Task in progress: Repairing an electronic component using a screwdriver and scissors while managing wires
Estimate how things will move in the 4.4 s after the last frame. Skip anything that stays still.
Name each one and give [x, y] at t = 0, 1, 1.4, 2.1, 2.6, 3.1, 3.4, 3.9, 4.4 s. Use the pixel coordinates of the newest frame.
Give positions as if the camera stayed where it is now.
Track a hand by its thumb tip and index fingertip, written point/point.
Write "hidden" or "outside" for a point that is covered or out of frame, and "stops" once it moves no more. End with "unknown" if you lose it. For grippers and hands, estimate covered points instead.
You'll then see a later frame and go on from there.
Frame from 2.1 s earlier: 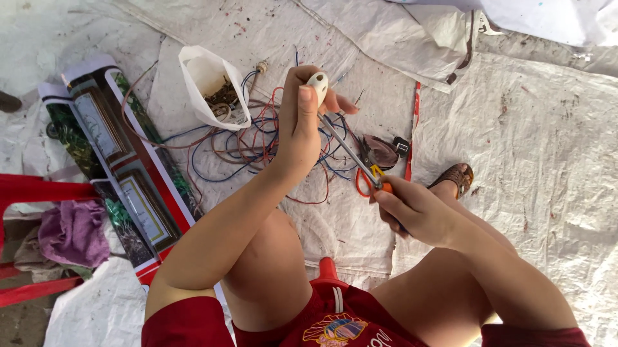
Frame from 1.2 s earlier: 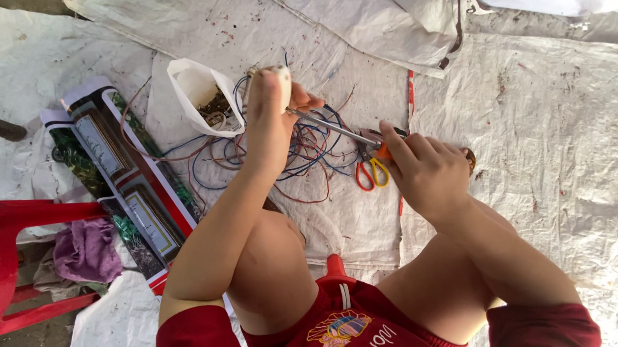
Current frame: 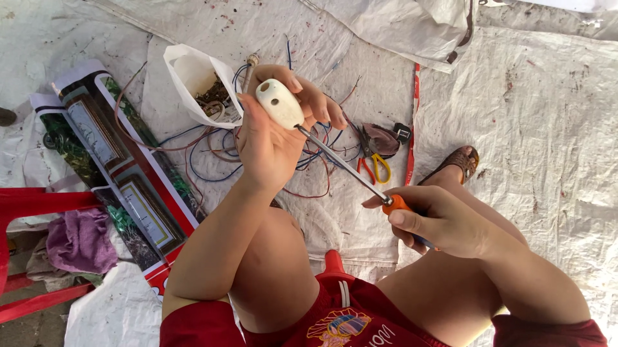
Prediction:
white oval inline switch: [280, 104] [341, 103] [387, 121] [360, 109] [322, 108] [313, 110] [313, 113] [315, 106] [323, 114]
screwdriver with orange and blue handle: [382, 198] [448, 157] [435, 120] [430, 119] [419, 148] [423, 146] [419, 145] [417, 140] [412, 157]
left hand: [244, 97]/[296, 93] [341, 108]/[350, 93] [388, 128]/[385, 114] [364, 124]/[364, 95] [318, 119]/[318, 100] [292, 111]/[320, 87] [295, 106]/[326, 94] [306, 103]/[324, 93] [313, 120]/[330, 100]
right hand: [391, 216]/[366, 207] [408, 187]/[430, 182] [368, 148]/[408, 141] [384, 140]/[415, 134] [412, 158]/[433, 151] [423, 155]/[433, 145] [421, 149]/[431, 141] [432, 143]/[436, 139] [417, 175]/[422, 163]

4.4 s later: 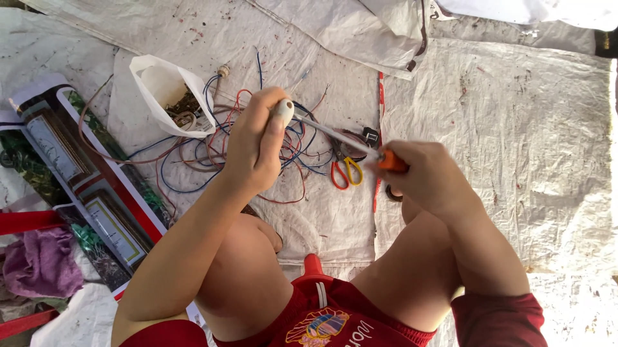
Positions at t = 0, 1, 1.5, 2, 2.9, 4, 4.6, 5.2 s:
white oval inline switch: [285, 112] [291, 124] [289, 107] [278, 113] [282, 119] [280, 113] [283, 106] [281, 105]
screwdriver with orange and blue handle: [373, 152] [361, 186] [364, 156] [358, 147] [368, 141] [365, 140] [375, 137] [384, 126]
left hand: [275, 117]/[290, 99] [282, 131]/[297, 118] [286, 113]/[286, 102] [279, 112]/[273, 123] [278, 112]/[280, 130] [277, 102]/[284, 119] [285, 111]/[290, 91] [284, 113]/[287, 85]
right hand: [378, 168]/[382, 157] [355, 211]/[360, 218] [369, 169]/[377, 157] [362, 153]/[366, 127] [384, 133]/[391, 141] [380, 146]/[384, 135] [373, 143]/[379, 120] [391, 135]/[406, 114]

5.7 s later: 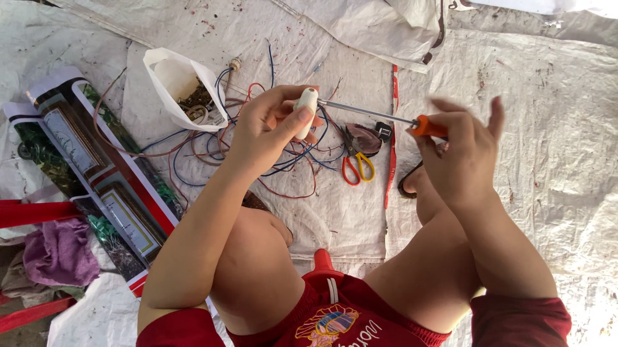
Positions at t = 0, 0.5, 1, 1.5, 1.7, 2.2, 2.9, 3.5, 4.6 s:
white oval inline switch: [306, 111] [301, 117] [297, 104] [296, 94] [300, 95] [304, 101] [296, 102] [310, 103] [306, 118]
screwdriver with orange and blue handle: [408, 121] [399, 125] [389, 134] [379, 141] [390, 127] [387, 128] [380, 135] [388, 147] [409, 121]
left hand: [310, 113]/[316, 94] [304, 97]/[307, 108] [290, 90]/[306, 88] [289, 88]/[303, 76] [294, 91]/[304, 85] [294, 95]/[304, 105] [291, 102]/[295, 101] [304, 103]/[308, 104] [309, 105]/[308, 109]
right hand: [418, 124]/[435, 124] [412, 125]/[420, 123] [398, 146]/[402, 123] [396, 157]/[392, 125] [404, 138]/[400, 124] [394, 142]/[400, 123] [385, 151]/[384, 126] [378, 162]/[394, 141] [438, 112]/[436, 117]

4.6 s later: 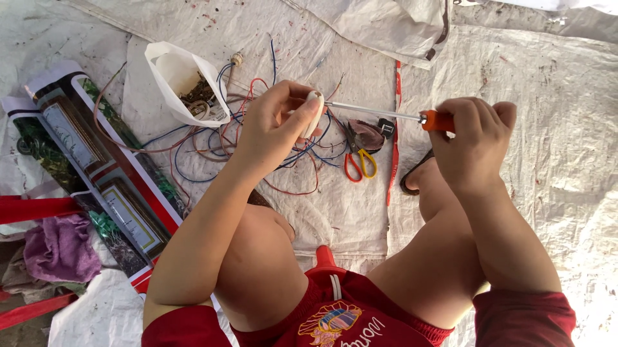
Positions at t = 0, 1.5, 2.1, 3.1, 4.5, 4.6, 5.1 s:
white oval inline switch: [314, 114] [306, 105] [302, 100] [307, 87] [302, 86] [302, 85] [301, 92]
screwdriver with orange and blue handle: [416, 118] [390, 142] [385, 144] [389, 140] [390, 130] [386, 131] [385, 144]
left hand: [317, 101]/[316, 104] [292, 88]/[323, 81] [290, 86]/[316, 75] [301, 92]/[315, 64] [296, 86]/[310, 65] [294, 85]/[308, 64] [314, 99]/[313, 67]
right hand: [445, 109]/[443, 114] [386, 159]/[393, 136] [384, 159]/[389, 138] [402, 144]/[406, 106] [389, 143]/[400, 126] [391, 144]/[395, 134] [384, 163]/[401, 143]

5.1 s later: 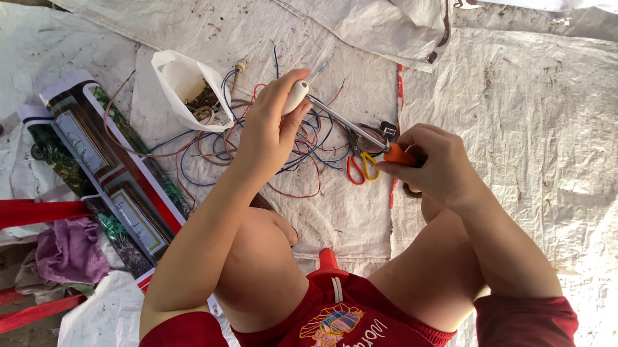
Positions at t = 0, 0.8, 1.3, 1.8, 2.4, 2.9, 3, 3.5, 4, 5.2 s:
white oval inline switch: [295, 96] [300, 100] [300, 93] [293, 100] [291, 99] [300, 96] [301, 103] [305, 124] [302, 102] [296, 107]
screwdriver with orange and blue handle: [381, 147] [377, 158] [388, 142] [377, 173] [372, 161] [384, 142] [383, 154] [386, 184] [386, 154] [372, 161]
left hand: [309, 103]/[306, 72] [309, 107]/[308, 76] [309, 100]/[307, 73] [305, 105]/[308, 73] [317, 120]/[297, 82] [321, 121]/[302, 76] [320, 124]/[304, 82] [318, 134]/[315, 103] [317, 120]/[307, 87] [307, 119]/[301, 92]
right hand: [381, 165]/[398, 146] [376, 180]/[378, 157] [393, 160]/[410, 105] [399, 169]/[359, 140] [383, 179]/[362, 159] [386, 157]/[388, 140] [389, 165]/[385, 154] [398, 173]/[375, 204] [394, 187]/[379, 156] [388, 164]/[369, 174]

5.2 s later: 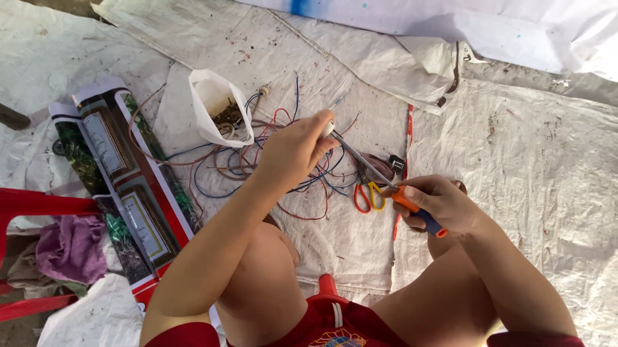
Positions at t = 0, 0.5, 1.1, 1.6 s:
white oval inline switch: [327, 128] [311, 121] [211, 103] [211, 93]
screwdriver with orange and blue handle: [390, 185] [378, 183] [384, 158] [365, 148]
left hand: [336, 140]/[333, 116] [323, 132]/[316, 96] [218, 97]/[220, 96] [221, 90]/[205, 81]
right hand: [405, 189]/[386, 197] [394, 184]/[372, 197] [395, 157]/[376, 169] [374, 147]/[358, 164]

